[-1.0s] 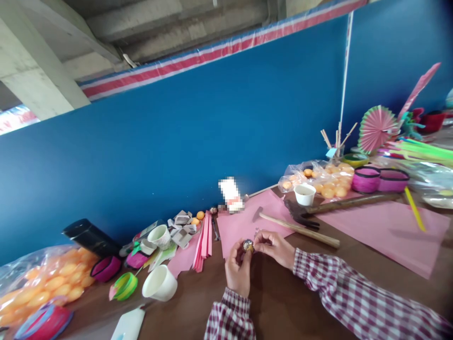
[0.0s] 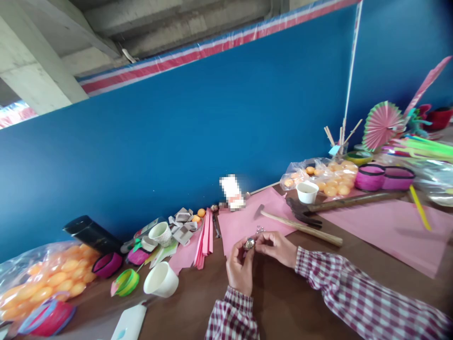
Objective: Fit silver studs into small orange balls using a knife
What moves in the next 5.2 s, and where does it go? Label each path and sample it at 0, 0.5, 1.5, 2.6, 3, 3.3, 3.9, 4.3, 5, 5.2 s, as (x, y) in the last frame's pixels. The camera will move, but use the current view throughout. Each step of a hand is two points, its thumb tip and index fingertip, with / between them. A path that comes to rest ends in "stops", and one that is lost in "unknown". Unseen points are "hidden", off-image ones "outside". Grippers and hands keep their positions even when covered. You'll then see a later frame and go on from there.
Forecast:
small orange ball with silver studs: (249, 244) (250, 244) (250, 245) (249, 243) (250, 246) (248, 245) (232, 243) (227, 244) stops
small hammer with light wooden handle: (294, 225) (294, 225) (294, 225) (294, 225) (294, 225) (294, 225) (293, 223) (272, 238) stops
left hand: (252, 249)/(247, 240) (252, 250)/(247, 240) (252, 251)/(246, 241) (248, 247)/(244, 238) (249, 247)/(246, 241) (247, 246)/(243, 239) (241, 247)/(229, 237) (234, 246)/(224, 237) stops
right hand: (256, 248)/(259, 250) (256, 249)/(250, 240) (255, 248)/(248, 240) (256, 241)/(249, 235) (255, 256)/(248, 240) (265, 238)/(257, 226) (286, 221)/(277, 216) (265, 238)/(259, 233) stops

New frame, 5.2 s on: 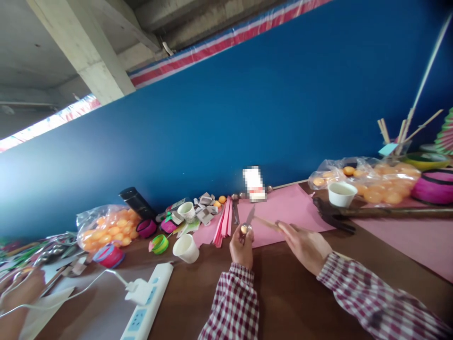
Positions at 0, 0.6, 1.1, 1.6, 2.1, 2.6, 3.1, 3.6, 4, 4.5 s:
left hand: (251, 231)/(245, 223) (252, 232)/(242, 222) (251, 232)/(241, 222) (250, 231)/(240, 222) (245, 228)/(249, 225) (241, 227)/(249, 225) stops

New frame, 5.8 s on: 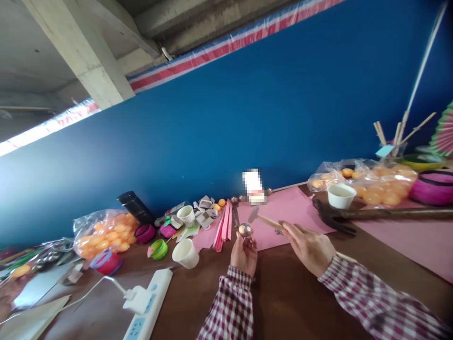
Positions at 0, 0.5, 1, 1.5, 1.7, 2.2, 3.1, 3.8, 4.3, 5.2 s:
small orange ball with silver studs: (245, 230) (245, 230) (244, 229) (243, 229) (252, 229) (262, 233) (265, 235) (264, 236) (263, 234) (267, 235)
small hammer with light wooden handle: (294, 233) (293, 238) (294, 236) (295, 235) (311, 222) (316, 226) stops
left hand: (240, 233)/(246, 229) (242, 234)/(244, 230) (243, 234)/(243, 229) (244, 233)/(244, 228) (251, 233)/(249, 230) (262, 237)/(257, 229) (262, 237)/(259, 230) (262, 236)/(259, 230) (261, 236)/(258, 228) (267, 234)/(262, 228)
right hand: (287, 233)/(281, 222) (284, 236)/(278, 226) (285, 234)/(278, 223) (286, 232)/(278, 221) (303, 220)/(293, 209) (300, 222)/(291, 219) (288, 234)/(291, 235) (288, 234)/(290, 238) (286, 231)/(284, 231) (280, 231)/(280, 233)

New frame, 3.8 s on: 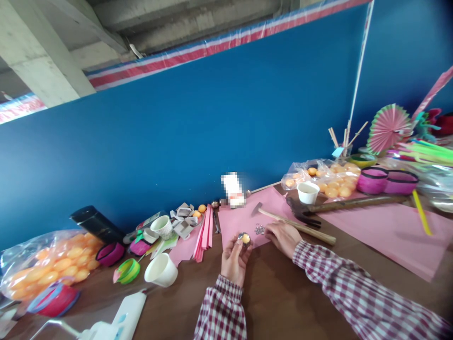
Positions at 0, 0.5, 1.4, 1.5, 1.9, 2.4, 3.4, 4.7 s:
left hand: (241, 239)/(239, 234) (241, 240)/(238, 232) (246, 237)/(242, 231) (247, 238)/(242, 231) (249, 238)/(245, 230) (251, 239)/(245, 230) stops
right hand: (266, 234)/(268, 237) (264, 231)/(262, 232) (258, 232)/(258, 234) (257, 234)/(258, 237) (256, 237)/(256, 239) (256, 236)/(255, 240) (256, 238)/(256, 242) (257, 240)/(250, 231)

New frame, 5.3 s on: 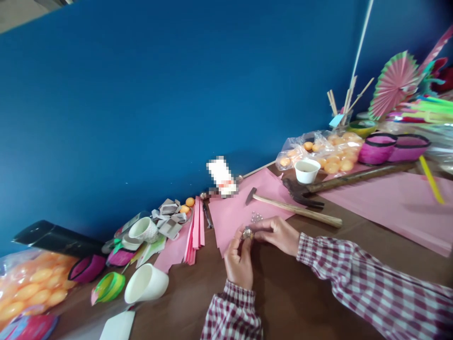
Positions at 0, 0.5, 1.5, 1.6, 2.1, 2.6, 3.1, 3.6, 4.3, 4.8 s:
small orange ball with silver studs: (248, 232) (246, 234) (242, 233) (239, 232) (221, 233) stops
small hammer with light wooden handle: (289, 208) (289, 208) (289, 208) (290, 207) (283, 210) (272, 226) (270, 229) (271, 226) (272, 228) (273, 229)
left hand: (250, 238)/(244, 227) (250, 239)/(244, 227) (244, 237)/(236, 225) (244, 237)/(233, 224) (230, 236)/(219, 225) (227, 236)/(219, 226) (225, 235)/(217, 226) (228, 236)/(220, 227) stops
right hand: (254, 237)/(246, 227) (253, 233)/(246, 227) (268, 213)/(258, 206) (275, 207)/(266, 201) (276, 210)/(267, 203) (262, 230)/(252, 217) stops

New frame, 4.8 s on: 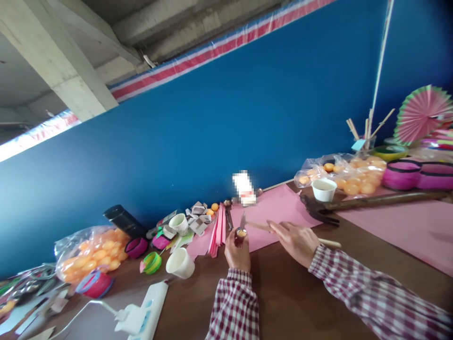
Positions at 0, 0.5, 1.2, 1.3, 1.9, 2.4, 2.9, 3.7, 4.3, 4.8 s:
small orange ball with silver studs: (241, 232) (238, 232) (246, 233) (246, 233) (249, 233) (250, 234) (250, 234) (256, 233) stops
small hammer with light wooden handle: (286, 233) (286, 231) (306, 217) stops
left hand: (247, 237)/(239, 228) (244, 233)/(241, 229) (251, 234)/(247, 230) (251, 235)/(247, 230) (254, 236)/(249, 230) (256, 237)/(251, 230) (256, 236)/(251, 230) (261, 236)/(254, 230) (262, 239)/(254, 231) (264, 240)/(257, 232)
right hand: (277, 230)/(269, 220) (277, 230)/(269, 220) (297, 214)/(290, 209) (296, 215)/(290, 211) (283, 221)/(278, 222) (279, 224)/(273, 223) (281, 223)/(281, 226) stops

